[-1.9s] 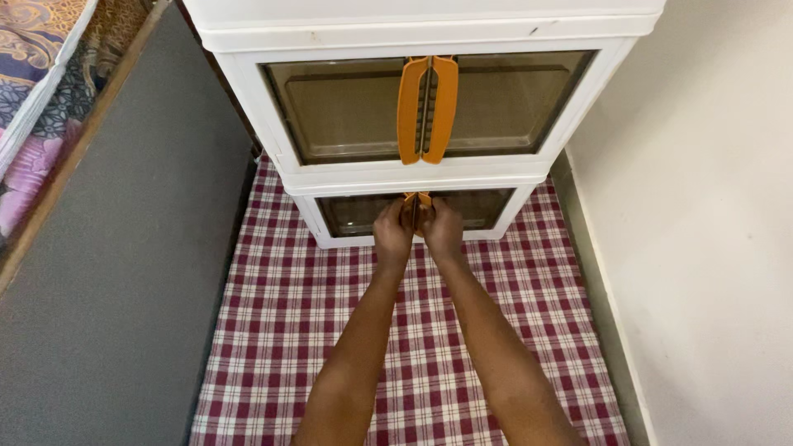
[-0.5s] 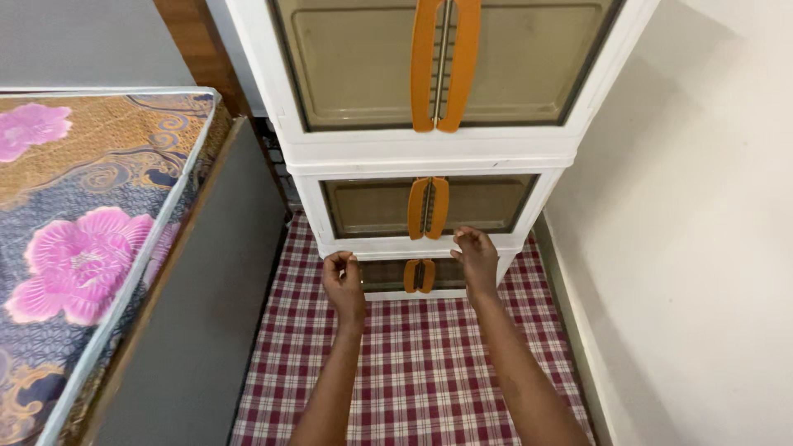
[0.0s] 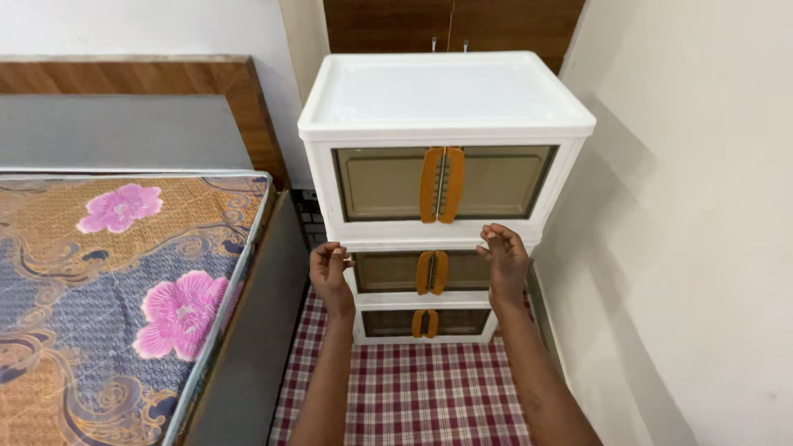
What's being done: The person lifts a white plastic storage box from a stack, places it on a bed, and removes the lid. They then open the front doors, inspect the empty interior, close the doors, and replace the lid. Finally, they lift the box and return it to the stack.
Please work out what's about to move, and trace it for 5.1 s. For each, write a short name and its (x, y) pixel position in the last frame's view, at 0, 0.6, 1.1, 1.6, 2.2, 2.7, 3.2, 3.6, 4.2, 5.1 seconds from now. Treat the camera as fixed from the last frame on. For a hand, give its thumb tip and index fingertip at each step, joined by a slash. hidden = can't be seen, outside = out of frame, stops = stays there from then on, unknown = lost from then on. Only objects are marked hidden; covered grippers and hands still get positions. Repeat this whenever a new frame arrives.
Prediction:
white storage box with orange door handles: (444, 173) (444, 173) (428, 194) (426, 189) (428, 187) (426, 186) (429, 187) (411, 125) (309, 138) outside
white plastic lid: (444, 93) (444, 93) (416, 101) (409, 93) (412, 90) (423, 88) (429, 87) outside outside outside
left hand: (335, 249)/(338, 247) (305, 174)/(311, 170) (322, 136)/(299, 130) (326, 137)/(322, 141) (320, 139)/(312, 136) (320, 131)/(306, 139) (311, 139)/(309, 135) (254, 75)/(254, 70) (47, 98)/(31, 79) outside
right hand: (492, 233)/(492, 228) (517, 153)/(519, 152) (525, 131)/(540, 115) (532, 132)/(536, 123) (534, 127)/(544, 112) (536, 128)/(539, 130) (543, 129)/(541, 123) (551, 54)/(544, 46) (439, 42)/(427, 46) (120, 168)/(118, 161)

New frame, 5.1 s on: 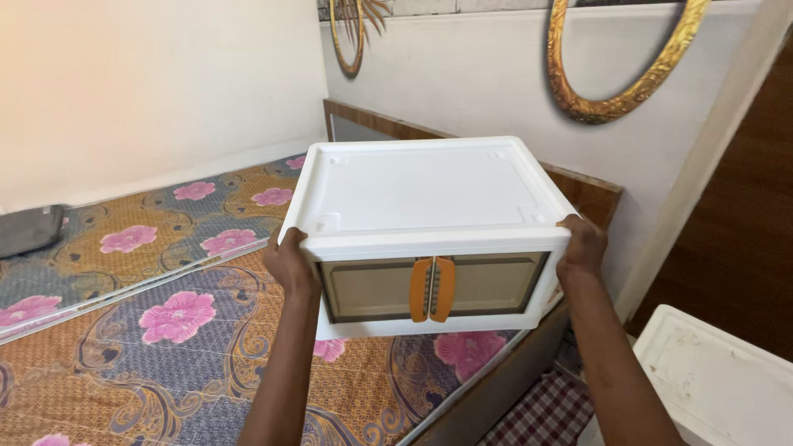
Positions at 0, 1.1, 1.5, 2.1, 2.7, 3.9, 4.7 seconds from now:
white storage box with orange door handles: (431, 276) (374, 290) stops
white plastic lid: (428, 192) (358, 224) (359, 223) (362, 223) (365, 222) (359, 215) (361, 211)
left hand: (298, 232)/(301, 225) (265, 268)/(263, 260) (268, 268)/(264, 256) (271, 270)/(262, 260) (271, 273)/(258, 260) (367, 272)/(359, 251) (357, 247)/(355, 236)
right hand: (566, 223)/(560, 214) (462, 234)/(460, 234) (460, 234)/(457, 231) (461, 232)/(460, 226) (462, 229)/(461, 220) (403, 251)/(403, 240) (413, 223)/(416, 211)

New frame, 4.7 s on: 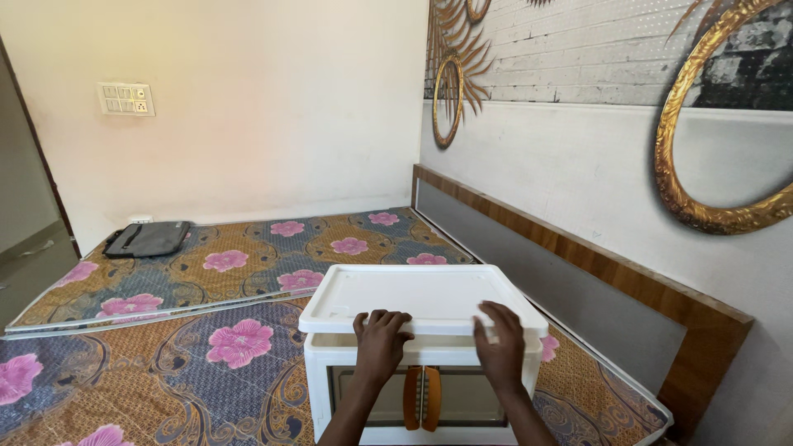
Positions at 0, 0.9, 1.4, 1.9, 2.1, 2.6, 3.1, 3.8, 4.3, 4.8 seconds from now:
left hand: (408, 336)/(408, 322) (368, 315)/(378, 332) (317, 310)/(295, 320) (317, 309)/(302, 313) (319, 312)/(303, 313) (322, 314)/(308, 307) (323, 319)/(312, 306) stops
right hand: (474, 323)/(480, 309) (548, 307)/(532, 306) (540, 301)/(538, 298) (531, 311)/(533, 305) (529, 313)/(531, 307) (529, 316)/(532, 311) (528, 318)/(533, 311) (529, 318)/(533, 313) (528, 317)/(532, 313) (529, 319)/(527, 309)

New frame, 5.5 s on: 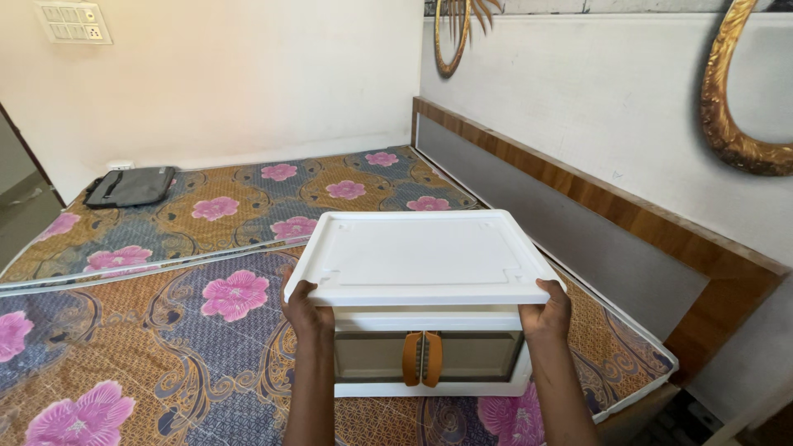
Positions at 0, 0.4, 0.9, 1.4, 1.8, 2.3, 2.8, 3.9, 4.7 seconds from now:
white plastic lid: (421, 255) (419, 255) (419, 234) (414, 239) (401, 249) (374, 280) (284, 311) (103, 376) (162, 393)
left hand: (312, 285)/(290, 266) (311, 285)/(292, 266) (310, 288)/(293, 259) (302, 289)/(287, 264) (279, 316)/(260, 291) (283, 373)/(268, 349) (207, 404)/(204, 383) outside/(108, 427) (170, 444)/(167, 430)
right hand: (540, 281)/(540, 268) (540, 282)/(539, 270) (541, 282)/(542, 260) (539, 277)/(541, 260) (536, 284)/(535, 261) (528, 314)/(520, 289) (448, 339)/(440, 320) (240, 388)/(254, 356) (279, 393)/(290, 379)

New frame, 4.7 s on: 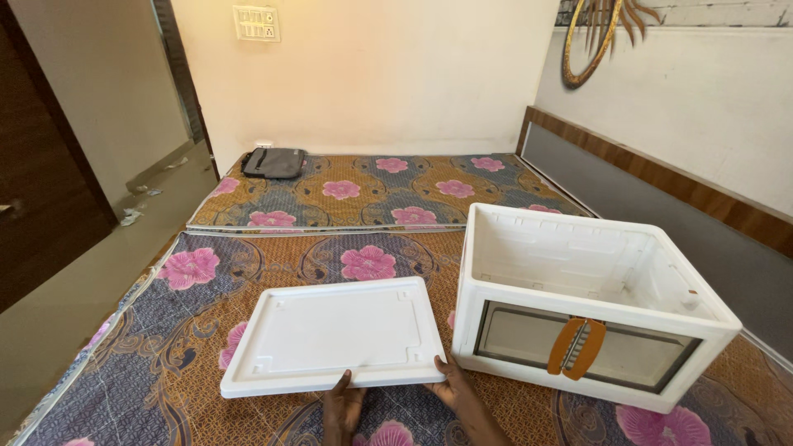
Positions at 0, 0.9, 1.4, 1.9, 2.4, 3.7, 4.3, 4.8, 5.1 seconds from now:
white storage box with orange door handles: (582, 307) (582, 307) (582, 307) (582, 307) (582, 307) (603, 306) (601, 299) (606, 303) (598, 305)
white rectangular rim frame: (592, 306) (592, 306) (592, 306) (592, 306) (569, 308) (572, 313) (573, 312) (579, 309) (571, 306)
left hand: (351, 372)/(341, 362) (395, 354)/(409, 357) (465, 281)/(470, 275) (494, 270)/(480, 254) (483, 271)/(473, 261) (480, 269)/(474, 265) (480, 265)/(477, 252) (479, 275)/(464, 258) (471, 274)/(462, 258)
right hand: (436, 354)/(437, 346) (444, 338)/(443, 331) (559, 294)/(554, 283) (700, 294)/(711, 279) (710, 308)/(716, 300) (709, 306)/(714, 294) (707, 306)/(712, 296) (711, 308)/(712, 298) (715, 305)/(714, 299)

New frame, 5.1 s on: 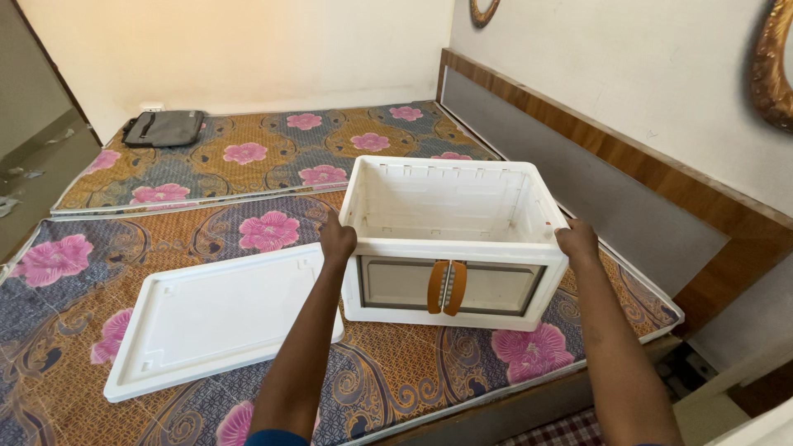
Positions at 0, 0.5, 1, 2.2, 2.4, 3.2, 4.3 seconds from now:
left hand: (344, 230)/(336, 215) (348, 225)/(345, 220) (353, 203)/(349, 203) (346, 215)/(344, 202) (345, 215)/(342, 201) (345, 218)/(339, 200) (342, 220)/(337, 202)

